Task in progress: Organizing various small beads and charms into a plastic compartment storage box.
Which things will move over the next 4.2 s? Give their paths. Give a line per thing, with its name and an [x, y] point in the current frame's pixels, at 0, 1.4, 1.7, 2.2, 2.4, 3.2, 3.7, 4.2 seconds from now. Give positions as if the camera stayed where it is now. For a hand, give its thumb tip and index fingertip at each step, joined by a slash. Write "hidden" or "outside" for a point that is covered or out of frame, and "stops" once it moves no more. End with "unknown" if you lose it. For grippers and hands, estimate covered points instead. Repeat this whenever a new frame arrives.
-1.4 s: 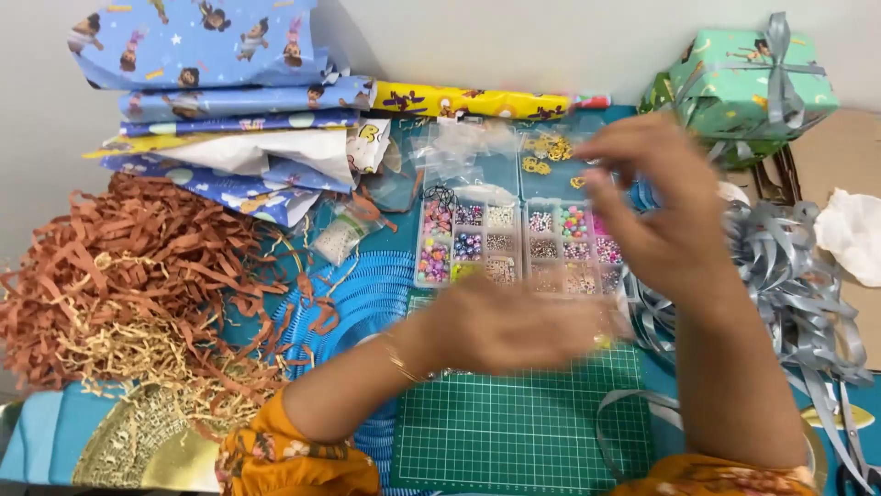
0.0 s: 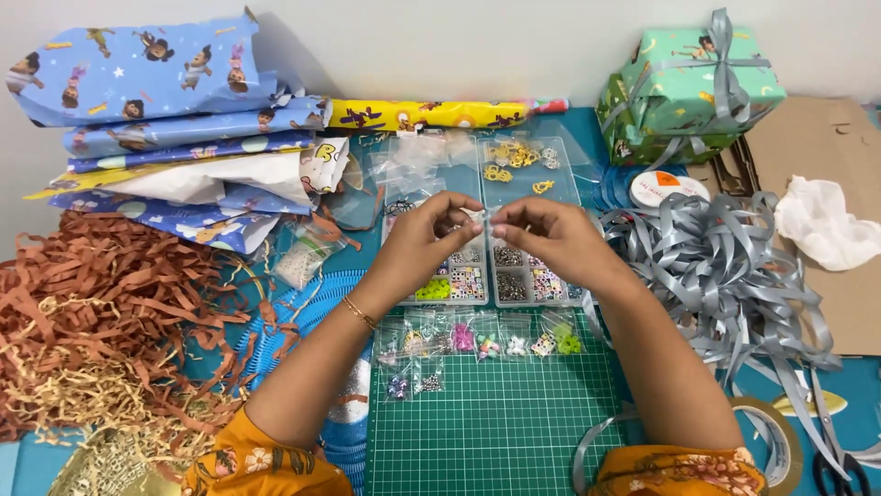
left hand: [474, 232]/[480, 208] [480, 227]/[477, 224] [480, 225]/[478, 228] [481, 230]/[470, 237] [481, 222]/[473, 232] [491, 237]/[490, 198] [484, 229]/[480, 199] [488, 236]/[484, 206]

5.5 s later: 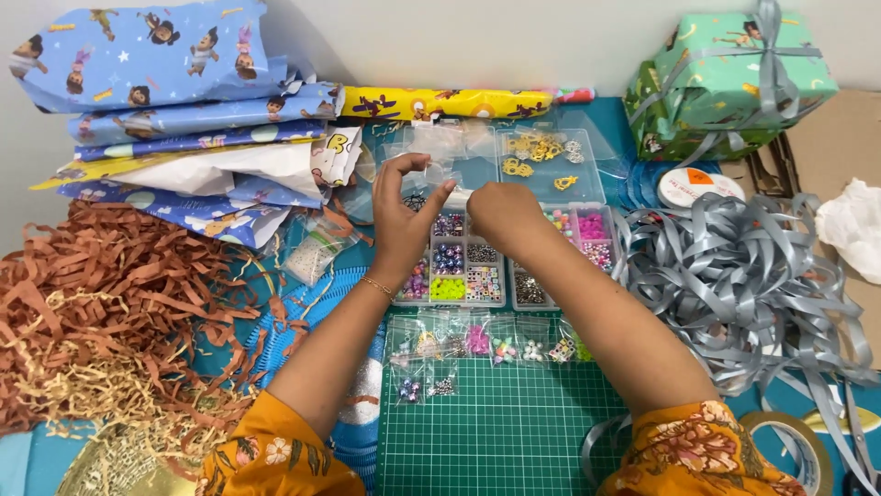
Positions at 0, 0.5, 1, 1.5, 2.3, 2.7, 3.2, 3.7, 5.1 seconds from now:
small clear plastic zip bag: [436, 176] [430, 175] [414, 171] [450, 190] [427, 182] stops
left hand: [450, 180]/[427, 162] [448, 181]/[426, 160] [427, 169]/[405, 149] [473, 197]/[453, 182] [453, 184]/[428, 162] stops
right hand: [479, 224]/[485, 222] [487, 220]/[485, 216] [492, 217]/[491, 225] [502, 203]/[508, 195] [491, 223]/[489, 224] [491, 224]/[491, 229] [499, 221]/[501, 225] [499, 216]/[497, 220] [481, 222]/[482, 226]

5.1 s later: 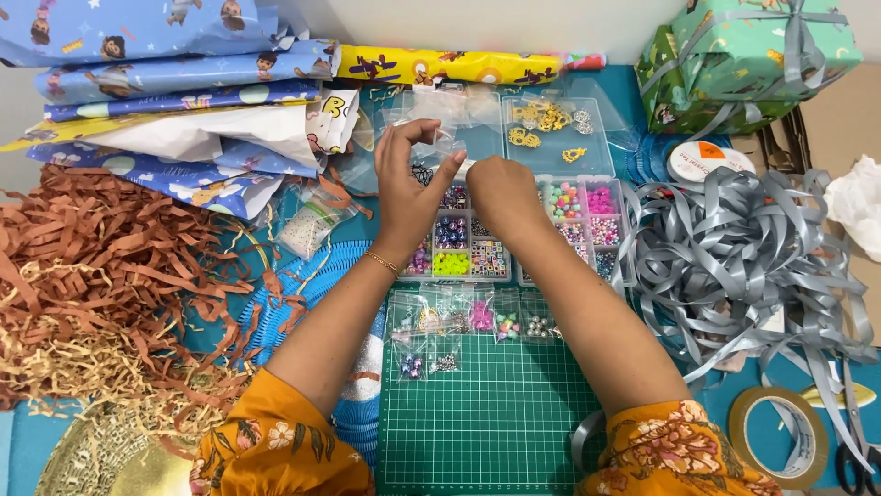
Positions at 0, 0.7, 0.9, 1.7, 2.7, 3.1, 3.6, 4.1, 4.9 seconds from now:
small clear plastic zip bag: [439, 150] [444, 150] [448, 152] [463, 168] [450, 156] stops
left hand: [461, 151]/[437, 125] [466, 151]/[444, 128] [472, 155]/[451, 132] [491, 179]/[469, 151] [473, 157]/[450, 134] stops
right hand: [484, 194]/[485, 198] [484, 195]/[478, 191] [495, 179]/[484, 176] [490, 158]/[478, 148] [510, 192]/[490, 199] [510, 197]/[494, 206] [503, 198]/[491, 201] [503, 191]/[493, 193] [485, 194]/[485, 201]

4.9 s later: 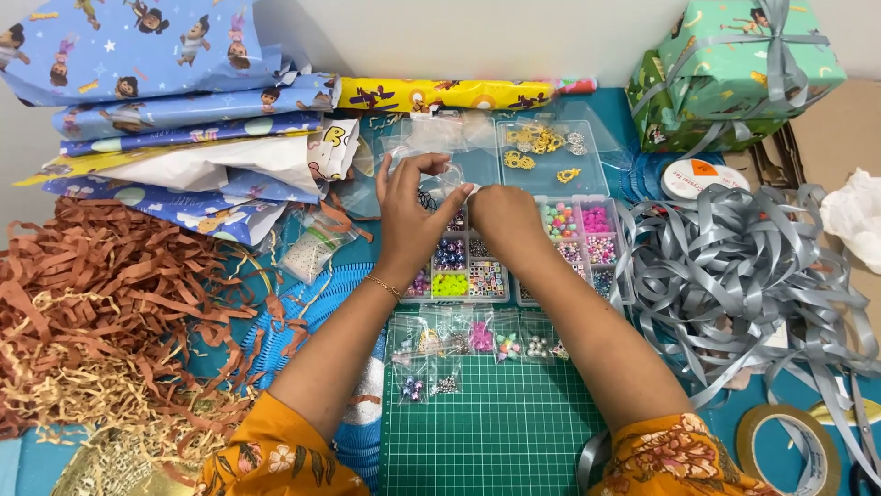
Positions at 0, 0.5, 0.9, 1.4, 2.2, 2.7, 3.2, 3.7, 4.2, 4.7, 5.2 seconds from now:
left hand: [472, 186]/[446, 163] [470, 183]/[446, 162] [469, 183]/[446, 162] [466, 180]/[445, 161] [478, 197]/[460, 176] [480, 198]/[459, 178] [471, 183]/[450, 164] stops
right hand: [483, 216]/[483, 223] [480, 216]/[483, 222] [479, 211]/[483, 219] [476, 215]/[475, 213] [475, 178]/[467, 171] [478, 183]/[466, 173] [505, 185]/[487, 181] [507, 215]/[493, 217] [503, 217]/[490, 215] [497, 222]/[485, 222] [495, 222]/[483, 222]

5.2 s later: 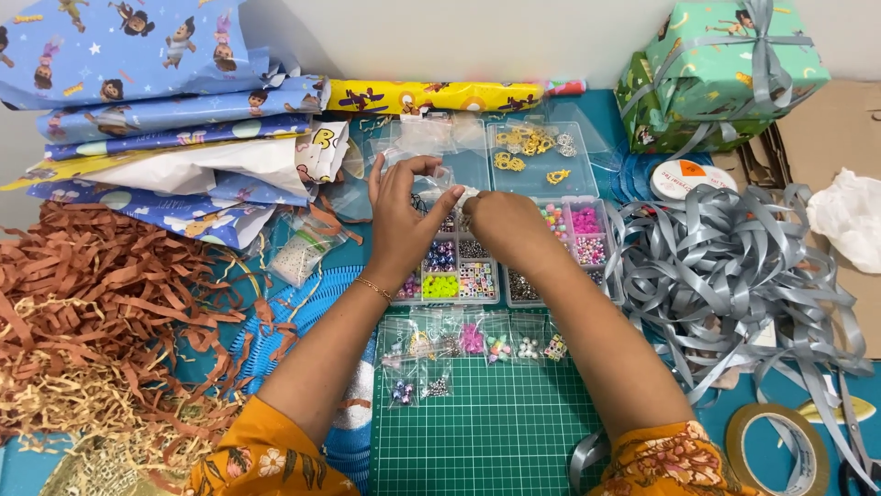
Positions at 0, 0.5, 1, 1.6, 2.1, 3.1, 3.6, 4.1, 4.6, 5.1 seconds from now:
left hand: [460, 185]/[438, 166] [458, 184]/[437, 165] [460, 185]/[437, 166] [459, 184]/[435, 165] [455, 183]/[432, 163] [469, 195]/[448, 174] [472, 200]/[453, 176] [472, 201]/[453, 177] [452, 180]/[435, 165] [458, 185]/[435, 170]
right hand: [484, 224]/[473, 224] [470, 217]/[472, 222] [469, 219]/[474, 223] [465, 213]/[469, 221] [470, 214]/[474, 218] [467, 178]/[456, 171] [467, 182]/[458, 176] [468, 182]/[455, 179] [499, 187]/[485, 183] [490, 221]/[482, 224]

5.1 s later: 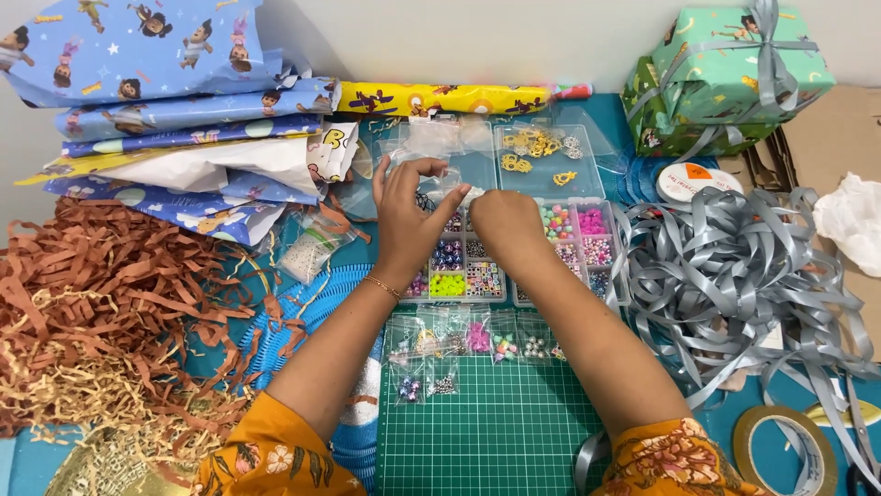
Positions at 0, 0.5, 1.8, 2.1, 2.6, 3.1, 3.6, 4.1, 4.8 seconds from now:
right hand: [495, 222]/[488, 226] [480, 218]/[480, 222] [476, 214]/[477, 220] [476, 217]/[478, 222] [482, 210]/[476, 211] [479, 219]/[475, 222] [488, 212]/[485, 219] [475, 216]/[475, 220] [477, 217]/[477, 221]

